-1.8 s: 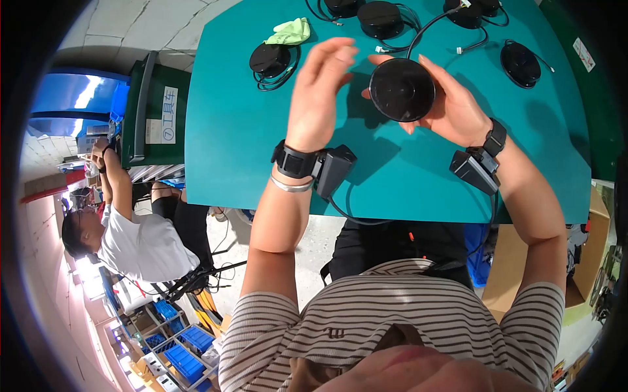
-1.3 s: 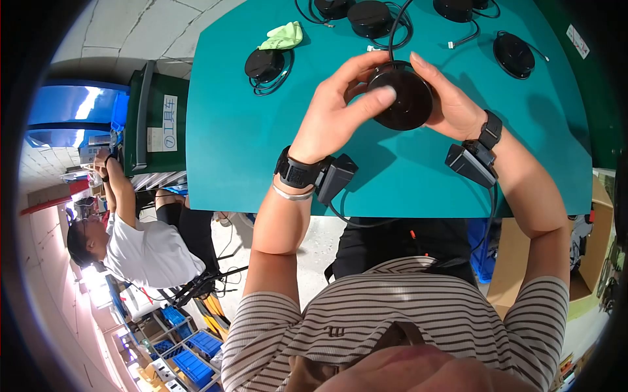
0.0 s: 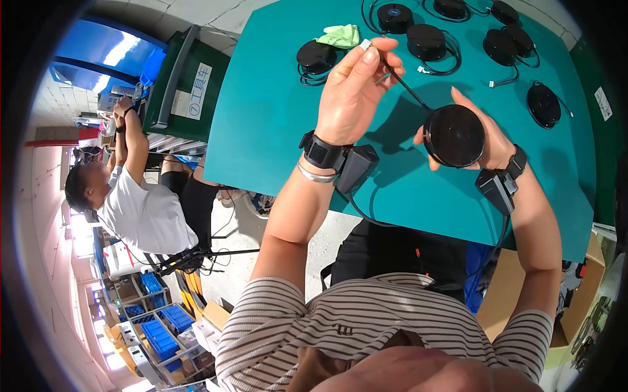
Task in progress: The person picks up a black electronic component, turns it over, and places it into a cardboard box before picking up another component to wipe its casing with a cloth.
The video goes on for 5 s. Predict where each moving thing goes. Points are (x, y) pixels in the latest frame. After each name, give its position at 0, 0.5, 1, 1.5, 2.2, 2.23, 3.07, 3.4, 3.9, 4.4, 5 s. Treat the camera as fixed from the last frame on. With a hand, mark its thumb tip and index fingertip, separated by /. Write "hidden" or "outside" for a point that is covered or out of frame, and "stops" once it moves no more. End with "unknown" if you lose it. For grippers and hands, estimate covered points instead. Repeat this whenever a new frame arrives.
round black component with short cable: (454, 135) (445, 118) (442, 124) (446, 125) (439, 122) (437, 123) hidden hidden (373, 109) stops
round black component with long looped cable: (316, 57) (316, 57) (316, 57) (317, 55) (342, 14) (352, 11) (465, 75) (453, 67) (463, 85) (449, 84) (461, 81)
left hand: (369, 52)/(391, 44) (435, 114)/(425, 59) (435, 118)/(421, 73) (328, 62)/(297, 41) (294, 17)/(339, 11) (298, 14)/(350, 9) (439, 60)/(467, 63) (437, 58)/(460, 61) (451, 71)/(471, 74) (458, 108)/(435, 52) (460, 111)/(435, 49)
right hand: (456, 84)/(418, 134) (453, 93)/(437, 109) (446, 101)/(447, 109) (445, 103)/(448, 109) (443, 105)/(443, 103) (442, 107)/(440, 102) (428, 149)/(419, 141) (462, 94)/(448, 77) (471, 78)/(455, 81) (477, 71)/(443, 72) (491, 72)/(451, 71)

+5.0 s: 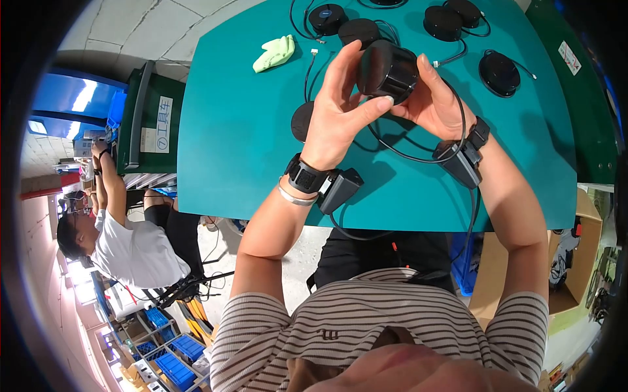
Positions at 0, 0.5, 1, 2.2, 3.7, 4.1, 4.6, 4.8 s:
round black component with long looped cable: (389, 72) (397, 72) (399, 72) (417, 95) (413, 107) (411, 110) (414, 112) (410, 108)
light green cloth: (275, 53) (275, 53) (275, 53) (397, 64) (383, 57) (383, 69) (381, 69) (377, 67)
left hand: (391, 104)/(357, 45) (372, 83)/(357, 55) (260, 43)/(264, 29) (380, 75)/(382, 63) (400, 94)/(396, 86) stops
right hand: (421, 53)/(379, 62) (425, 45)/(382, 78) (422, 45)/(383, 78) (427, 47)/(381, 75) (407, 58)/(383, 75) (404, 66)/(383, 64) (398, 75)/(383, 58) (397, 80)/(383, 61)

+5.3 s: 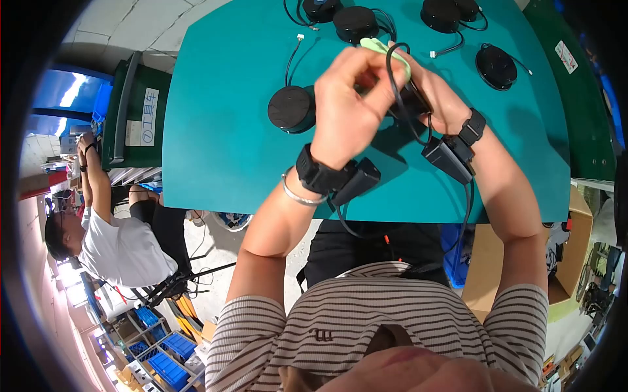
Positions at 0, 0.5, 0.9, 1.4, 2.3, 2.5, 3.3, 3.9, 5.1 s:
round black component with long looped cable: (409, 99) (415, 102) (407, 96) (414, 98) (414, 98) (417, 100) (419, 101) (406, 95) (412, 79)
left hand: (403, 78)/(395, 69) (410, 86)/(402, 77) (399, 73)/(396, 62) (405, 84)/(401, 74) (402, 82)/(402, 72) (406, 84)/(405, 74) (407, 82)/(407, 73) (398, 75)/(396, 66) (417, 111)/(404, 45)
right hand: (401, 54)/(379, 51) (392, 71)/(379, 50) (400, 48)/(375, 58) (400, 50)/(377, 54) (403, 43)/(378, 59) (400, 45)/(374, 58) (404, 42)/(378, 60) (401, 48)/(380, 66) (413, 32)/(380, 58)

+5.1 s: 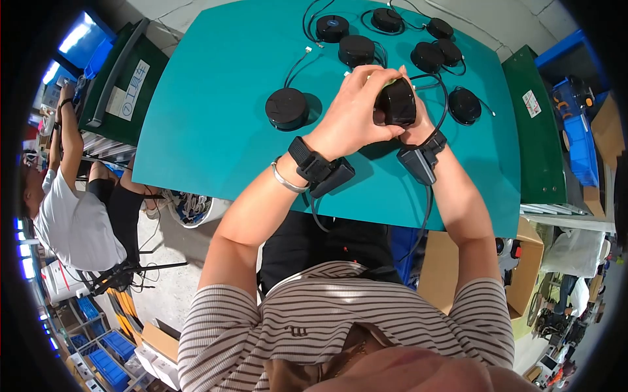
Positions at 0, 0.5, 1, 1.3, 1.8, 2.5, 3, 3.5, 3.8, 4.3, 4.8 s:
round black component with long looped cable: (396, 103) (368, 69) (379, 76) (381, 84) (379, 87) (372, 94) (373, 93) (376, 97) (374, 102) (372, 111) (370, 114)
light green cloth: hidden (351, 77) (361, 101) (359, 96) (358, 93) (349, 87) (352, 89) (368, 87) stops
left hand: (396, 128)/(399, 75) (383, 93)/(358, 46) (380, 77)/(361, 62) (348, 63)/(365, 61) (359, 61)/(365, 54) (350, 59)/(357, 62) (355, 66)/(355, 60) (371, 75)/(369, 69) (365, 80)/(368, 73) (368, 100)/(368, 89) (368, 101)/(366, 92)
right hand: (405, 67)/(373, 82) (412, 68)/(387, 65) (374, 103)/(379, 62) (369, 109)/(376, 61) (375, 102)/(373, 66) (371, 121)/(370, 65) (371, 120)/(370, 68) (388, 96)/(373, 66) (365, 119)/(369, 70) (364, 128)/(361, 81) (359, 133)/(357, 81)

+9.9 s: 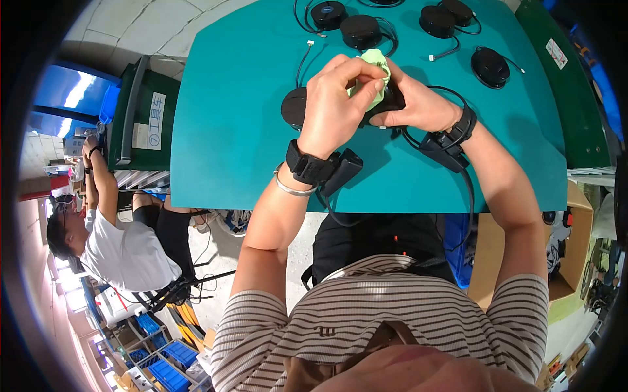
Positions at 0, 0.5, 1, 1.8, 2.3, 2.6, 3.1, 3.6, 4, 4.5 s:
left hand: (379, 86)/(378, 77) (381, 91)/(380, 83) (383, 86)/(380, 77) (379, 84)/(374, 77) (379, 83)/(374, 77) (383, 83)/(383, 67) stops
right hand: (378, 124)/(361, 75) (374, 118)/(363, 67) (376, 117)/(365, 70) (376, 117)/(364, 66) (376, 119)/(367, 58) (376, 118)/(368, 61) stops

